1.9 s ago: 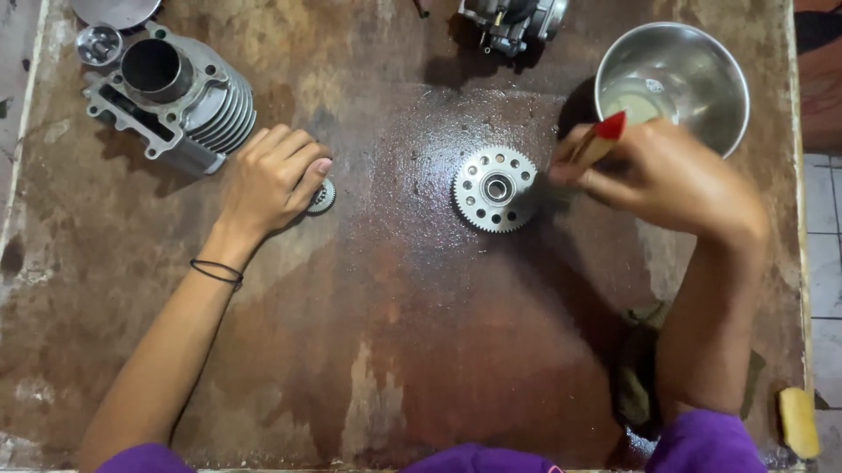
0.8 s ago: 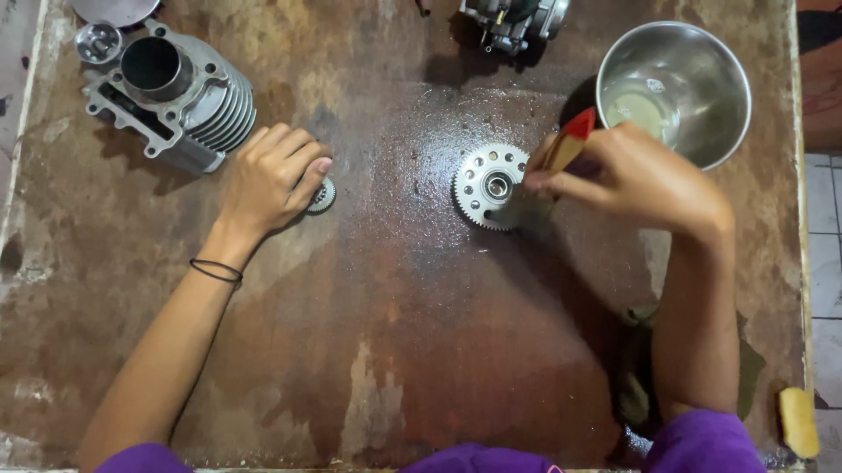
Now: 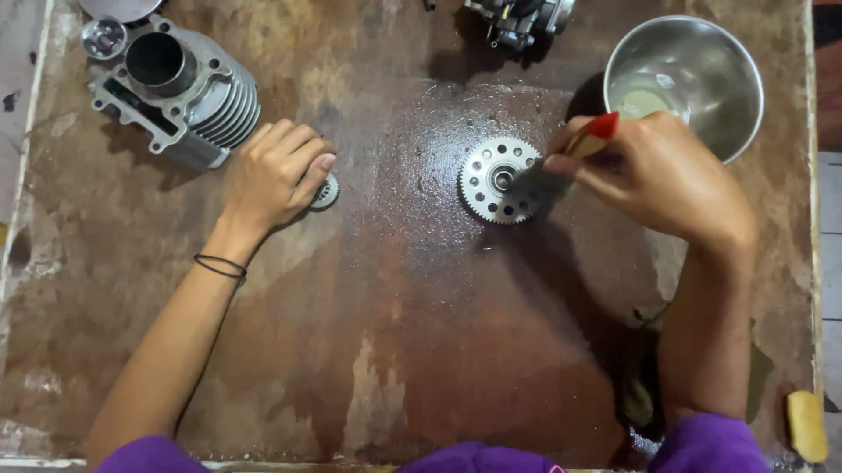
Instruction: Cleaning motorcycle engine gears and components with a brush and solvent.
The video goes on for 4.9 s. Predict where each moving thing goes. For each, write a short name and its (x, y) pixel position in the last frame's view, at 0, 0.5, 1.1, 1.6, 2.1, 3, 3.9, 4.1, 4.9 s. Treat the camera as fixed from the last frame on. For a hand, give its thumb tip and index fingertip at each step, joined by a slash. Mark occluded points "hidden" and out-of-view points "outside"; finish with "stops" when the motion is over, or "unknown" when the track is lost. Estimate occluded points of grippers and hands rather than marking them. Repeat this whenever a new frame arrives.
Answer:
wooden paintbrush with red tip: (568, 155) (577, 143) (521, 137) (523, 140) (555, 153) (553, 155) (560, 166) (559, 194) (554, 174)
right hand: (555, 172)/(556, 156) (563, 165)/(561, 154) (509, 135)/(511, 125) (505, 154)/(500, 137) (532, 174)/(520, 159) (539, 184)/(524, 181) (548, 195)/(534, 200) (549, 205)/(534, 212) (543, 201)/(527, 205)

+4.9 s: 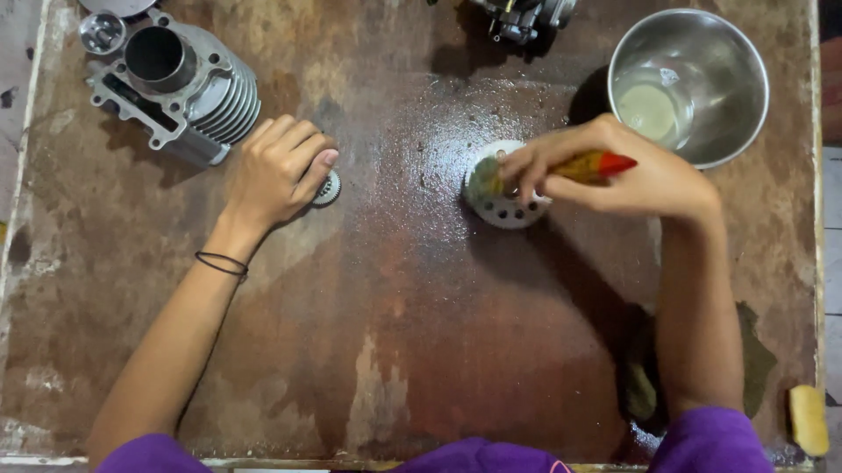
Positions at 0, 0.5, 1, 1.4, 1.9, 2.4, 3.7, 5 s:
wooden paintbrush with red tip: (555, 171) (557, 161) (574, 190) (566, 174) (548, 162) (552, 180) (541, 194) (549, 183)
right hand: (544, 198)/(528, 202) (547, 183)/(536, 189) (564, 214)/(555, 225) (552, 202)/(539, 212) (541, 193)/(528, 199) (549, 207)/(527, 205) (532, 209)/(518, 209) (543, 201)/(526, 204)

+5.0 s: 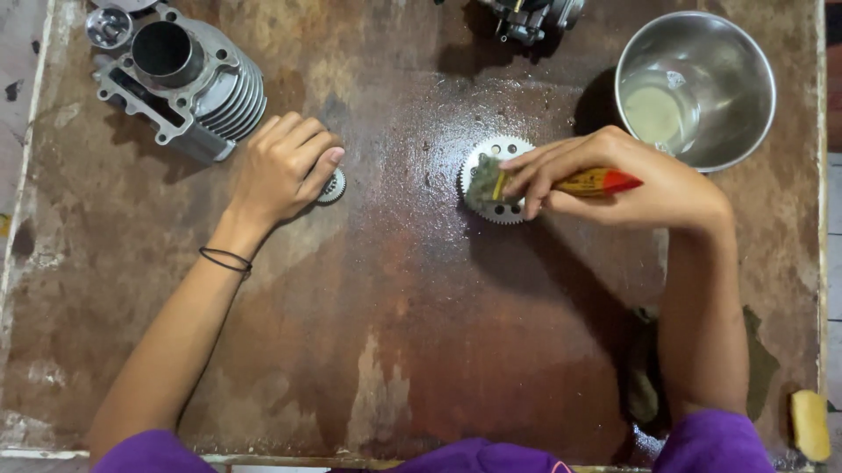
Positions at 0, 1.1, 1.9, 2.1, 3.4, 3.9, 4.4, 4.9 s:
wooden paintbrush with red tip: (555, 183) (559, 144) (556, 166) (553, 150) (564, 149) (535, 139) (515, 149) (528, 133)
right hand: (549, 200)/(532, 203) (547, 165)/(524, 155) (543, 174)/(520, 168) (537, 159)/(519, 143) (530, 140)/(538, 134) (507, 163)/(510, 142) (499, 164)/(500, 152) (502, 157)/(503, 144)

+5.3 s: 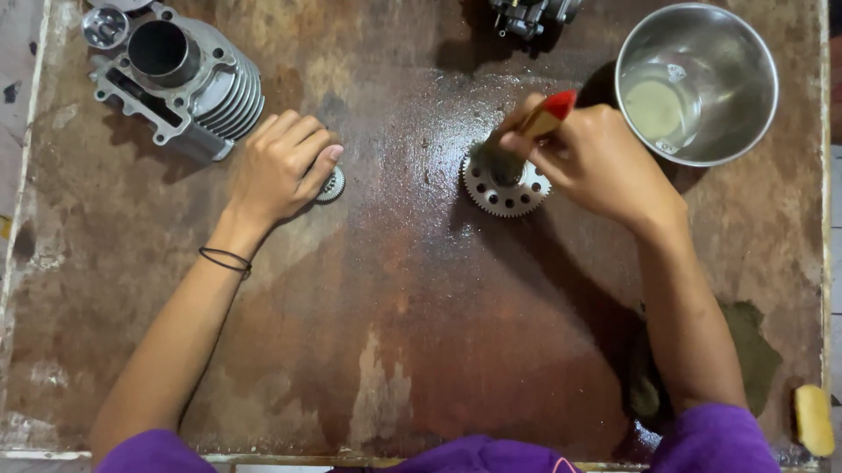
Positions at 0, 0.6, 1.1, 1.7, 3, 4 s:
wooden paintbrush with red tip: (529, 131) (539, 124) (532, 133) (553, 135) (587, 151) (624, 133)
large perforated metal gear: (507, 173) (507, 173) (507, 173) (507, 173) (507, 173) (532, 167)
left hand: (340, 151)/(328, 148) (340, 150)/(327, 148) (340, 151)/(328, 147) (341, 150)/(329, 149) (344, 147)/(330, 145) (513, 211)/(539, 102)
right hand: (505, 146)/(510, 135) (514, 138)/(520, 130) (512, 150)/(512, 141) (536, 145)/(538, 138) (574, 171)/(562, 164) (611, 158)/(602, 141)

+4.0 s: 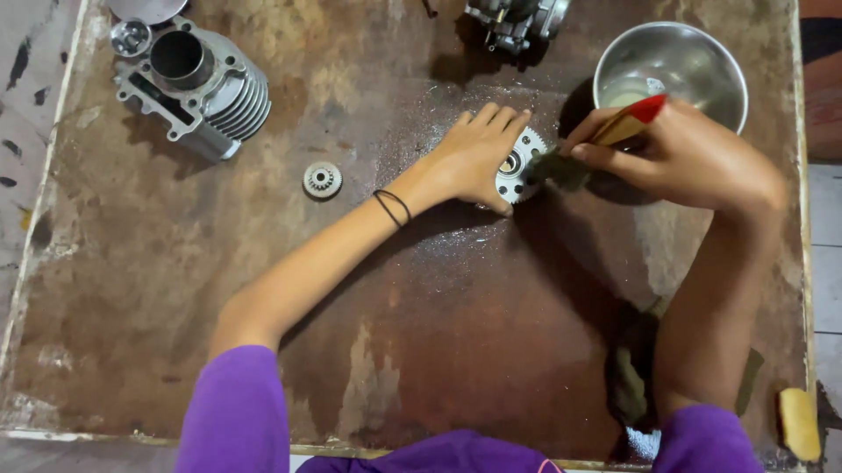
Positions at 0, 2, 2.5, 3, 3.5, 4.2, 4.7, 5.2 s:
wooden paintbrush with red tip: (599, 137) (724, 102) (736, 104) (765, 80) (691, 59) (579, 99) (528, 131) (536, 128)
large perforated metal gear: (509, 163) hidden (311, 17) stops
small metal gear: (322, 180) (322, 180) (322, 180) (322, 180) (345, 176) (496, 150) stops
right hand: (586, 159)/(580, 145) (710, 105)/(699, 107) (739, 93)/(727, 94) (739, 78)/(730, 73) (667, 68)/(676, 60) (555, 116)/(546, 91) (514, 143)/(508, 125) (515, 150)/(504, 132)

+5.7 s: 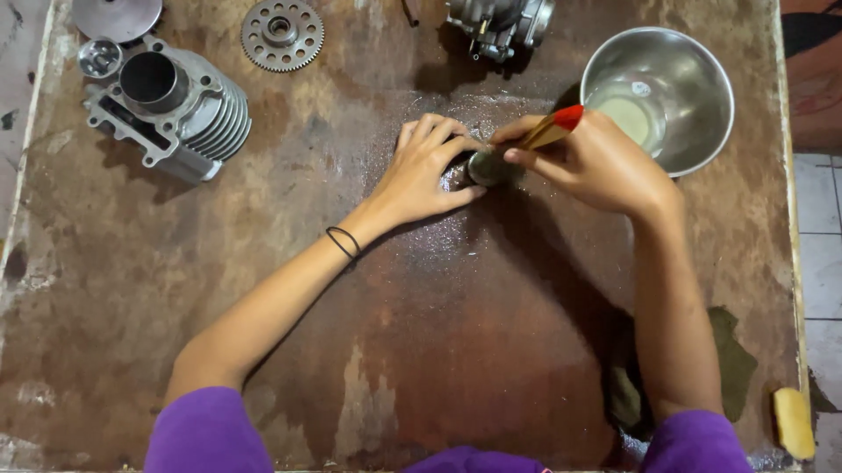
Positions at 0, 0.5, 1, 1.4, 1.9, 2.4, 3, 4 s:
wooden paintbrush with red tip: (529, 142) (533, 136) (542, 140) (533, 145) (537, 137) (551, 143) (547, 150) (551, 126)
right hand: (509, 166)/(497, 148) (511, 160)/(500, 139) (513, 166)/(502, 146) (514, 169)/(503, 151) (515, 167)/(502, 147) (525, 167)/(513, 147) (527, 170)/(515, 153) (528, 161)/(515, 142)

